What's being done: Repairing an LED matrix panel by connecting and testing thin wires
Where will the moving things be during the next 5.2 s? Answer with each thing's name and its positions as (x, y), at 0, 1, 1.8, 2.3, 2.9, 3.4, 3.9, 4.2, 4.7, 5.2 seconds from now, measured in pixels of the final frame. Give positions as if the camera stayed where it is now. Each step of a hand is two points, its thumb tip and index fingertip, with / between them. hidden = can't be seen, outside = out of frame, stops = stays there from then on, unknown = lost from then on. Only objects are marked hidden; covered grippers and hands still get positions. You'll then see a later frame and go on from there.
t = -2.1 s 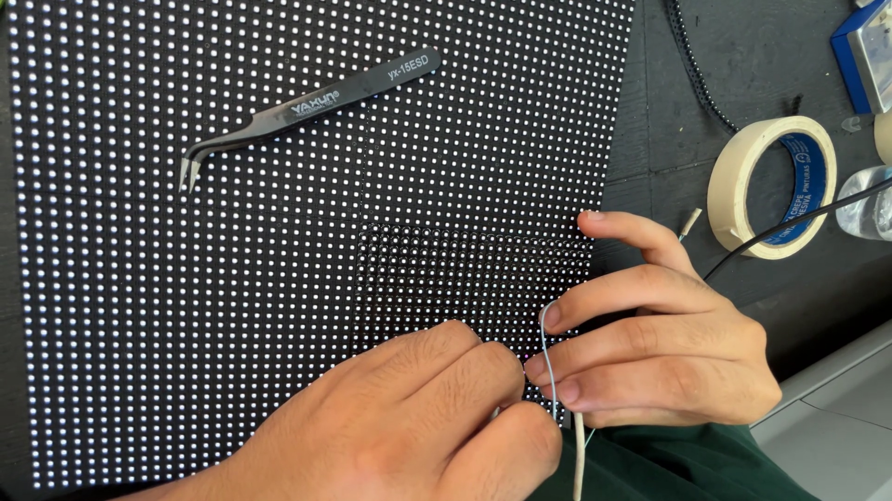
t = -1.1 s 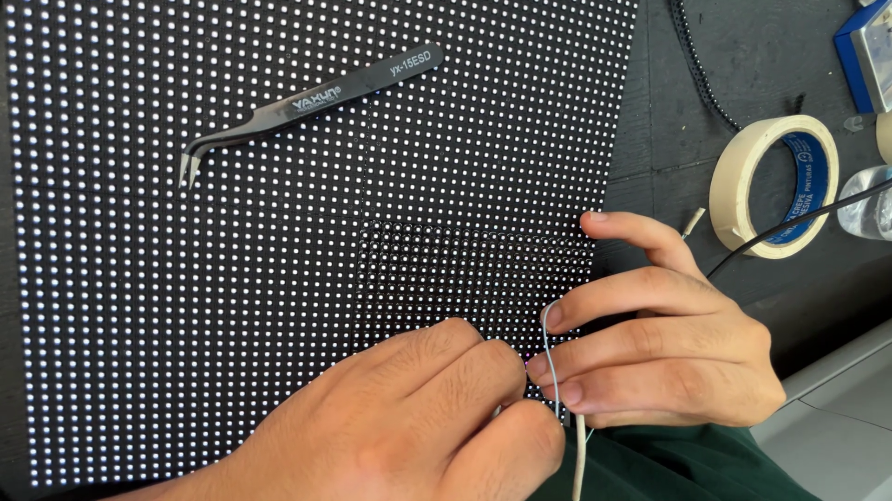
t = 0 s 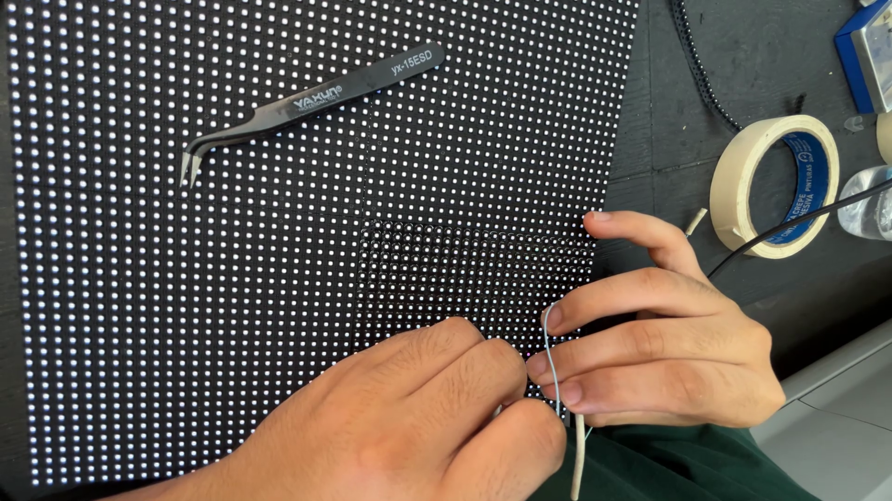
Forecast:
thin blue wire with taped needle probes: (546, 342) (548, 342) (552, 344) (567, 345) stops
left hand: (501, 382)/(496, 445) (501, 386)/(491, 449) (506, 379)/(489, 447) (512, 381)/(482, 451) (522, 381)/(486, 441) (524, 381)/(486, 443) (527, 384)/(484, 445) (530, 389)/(485, 444) stops
right hand: (593, 405)/(565, 391) (593, 405)/(565, 391) (599, 395)/(567, 396) (606, 405)/(572, 416) (604, 412)/(567, 413) (604, 402)/(567, 410) (601, 409)/(568, 412) (590, 409)/(563, 413) (586, 423)/(570, 424) (588, 419)/(571, 425)

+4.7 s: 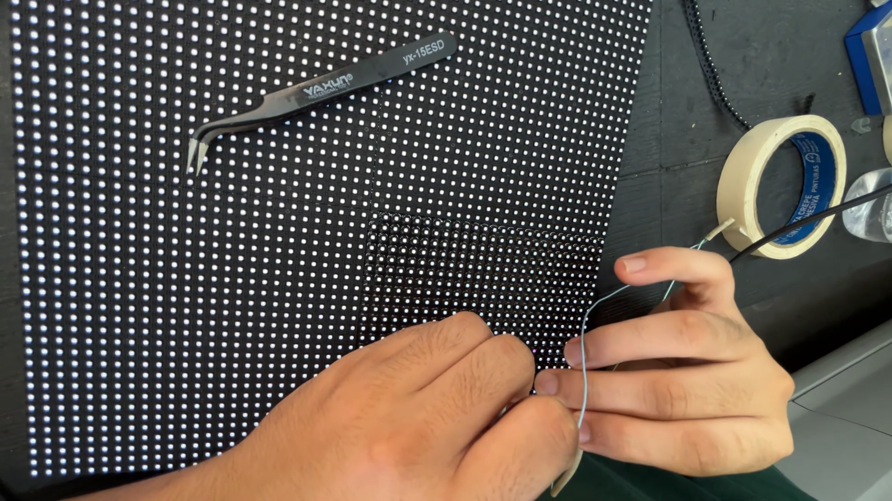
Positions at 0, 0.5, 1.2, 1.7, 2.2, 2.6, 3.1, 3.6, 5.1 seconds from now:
left hand: (553, 392)/(500, 439) (549, 392)/(495, 444) (546, 394)/(496, 441) (548, 392)/(497, 445) (550, 393)/(498, 439) (533, 383)/(492, 443) (551, 393)/(496, 445) (546, 390)/(491, 444) (547, 385)/(489, 445)

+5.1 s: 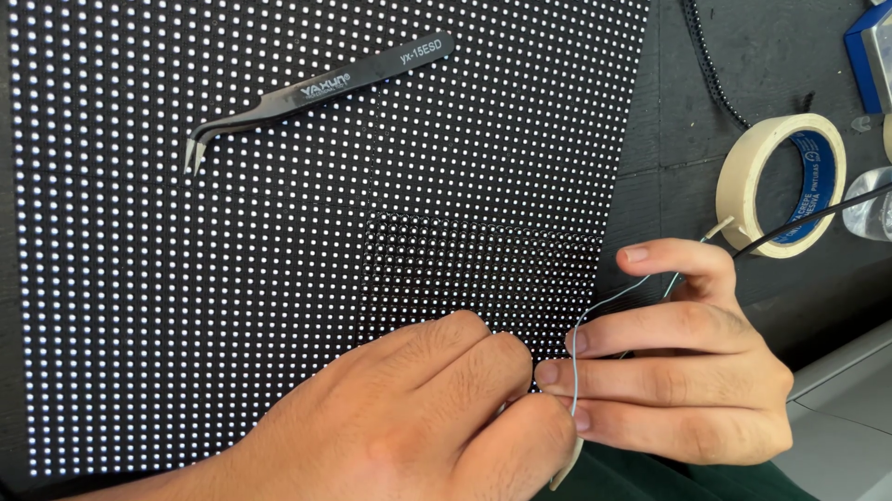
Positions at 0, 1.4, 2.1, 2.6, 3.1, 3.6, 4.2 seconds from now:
thin blue wire with taped needle probes: (574, 348) (581, 347) (599, 335) (600, 335) (595, 334) stops
left hand: (548, 383)/(490, 444) (531, 380)/(494, 439) (511, 363)/(496, 442) (522, 359)/(503, 439) (518, 363)/(501, 434) (518, 359)/(509, 426) (524, 360)/(499, 434)
right hand: (607, 410)/(576, 410) (610, 404)/(591, 411) (572, 370)/(596, 389) (597, 381)/(593, 388) (599, 372)/(591, 385) (609, 382)/(588, 386) (622, 385)/(589, 384)

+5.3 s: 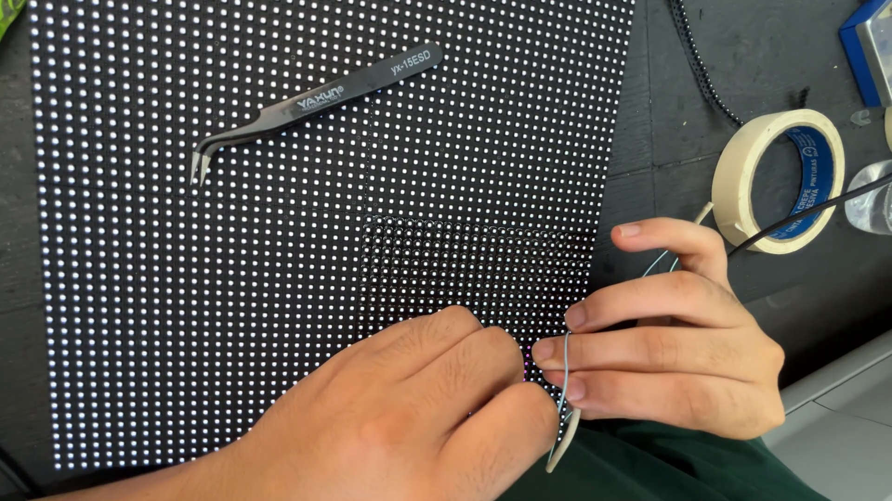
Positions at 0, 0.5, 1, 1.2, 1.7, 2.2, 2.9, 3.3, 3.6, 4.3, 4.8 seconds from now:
thin blue wire with taped needle probes: (566, 342) (566, 343) (564, 340) (566, 341) (569, 336) (565, 332) stops
left hand: (519, 384)/(483, 440) (518, 373)/(484, 439) (515, 378)/(478, 440) (519, 379)/(487, 430) (500, 362)/(489, 424) (488, 360)/(480, 424) (492, 353)/(474, 421) (499, 355)/(480, 414) (499, 356)/(482, 416) (509, 352)/(484, 418) (504, 349)/(480, 424)
right hand: (591, 388)/(563, 385) (595, 389)/(567, 382) (580, 388)/(565, 382) (579, 384)/(564, 383) (600, 383)/(568, 384) (593, 377)/(567, 381) (592, 372)/(569, 371) (589, 369)/(568, 372) (573, 368)/(566, 371) (585, 366)/(568, 368) (589, 372)/(567, 369)

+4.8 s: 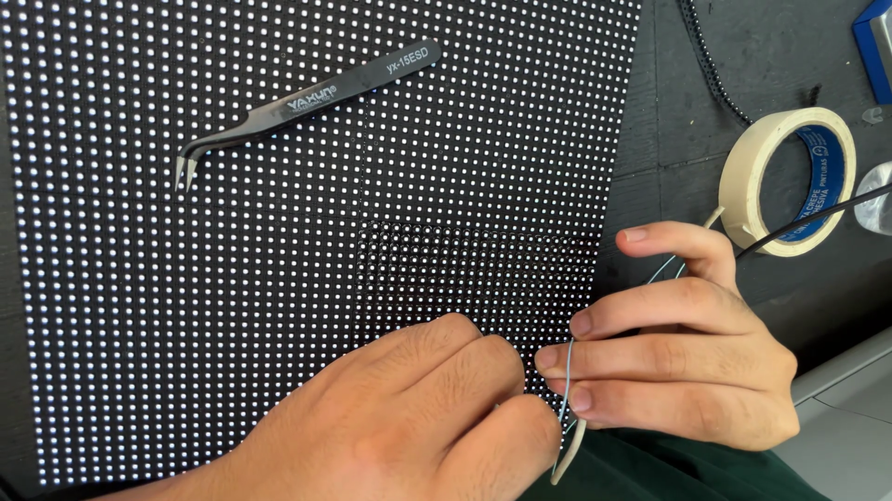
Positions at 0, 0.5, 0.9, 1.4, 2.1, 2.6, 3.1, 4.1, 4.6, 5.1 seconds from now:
thin blue wire with taped needle probes: (570, 349) (574, 348) (579, 348) (580, 351) (631, 331) (649, 343) (650, 328) (630, 351) (631, 364) (631, 367)
left hand: (504, 375)/(479, 456) (507, 376)/(485, 448) (504, 376)/(489, 447) (507, 382)/(488, 440) (556, 371)/(554, 291) (556, 383)/(594, 291) (624, 363)/(630, 304) (592, 361)/(620, 348) (601, 354)/(623, 360) (613, 353)/(625, 365)
right hand: (594, 397)/(571, 392) (602, 398)/(575, 395) (616, 398)/(577, 397) (615, 409)/(593, 404) (684, 297)/(731, 311) (690, 292)/(741, 297) (661, 292)/(704, 297) (617, 324)/(643, 309) (607, 318)/(617, 308) (605, 320)/(624, 306)

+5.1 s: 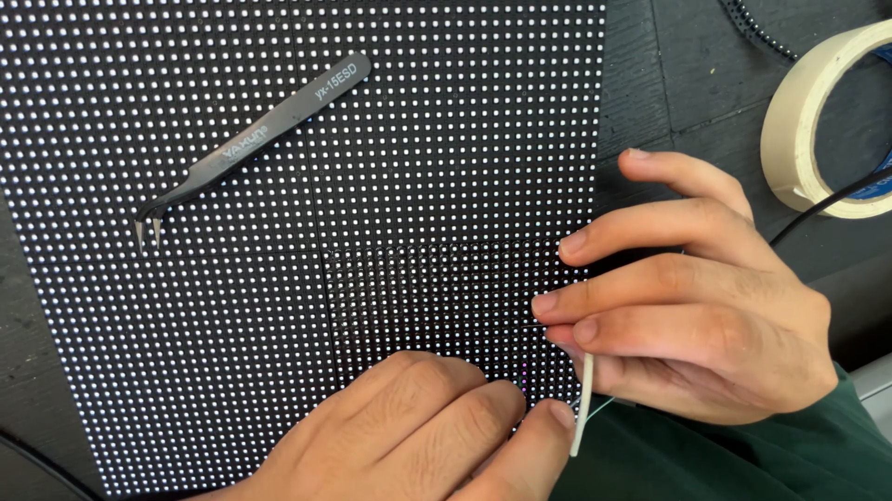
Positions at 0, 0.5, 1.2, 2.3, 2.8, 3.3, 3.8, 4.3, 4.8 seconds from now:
black curved tweezers: (241, 146) (241, 146) (241, 146) (541, 429) (545, 422) stops
thin blue wire with taped needle probes: (585, 397) (597, 382) (607, 276) (577, 176) stops
left hand: (543, 392)/(551, 409) (525, 457)/(546, 401) (421, 213)/(433, 103) outside (541, 455)/(559, 431) (535, 432)/(549, 418) (534, 434)/(551, 412) (539, 434)/(553, 424) (534, 435)/(553, 423)
right hand: (550, 345)/(566, 330) (584, 333)/(610, 320) (645, 241)/(659, 244) outside/(539, 339) (616, 332)/(537, 298) (628, 280)/(518, 282) (623, 283)/(513, 284) (626, 289)/(510, 288) (622, 291)/(508, 289)

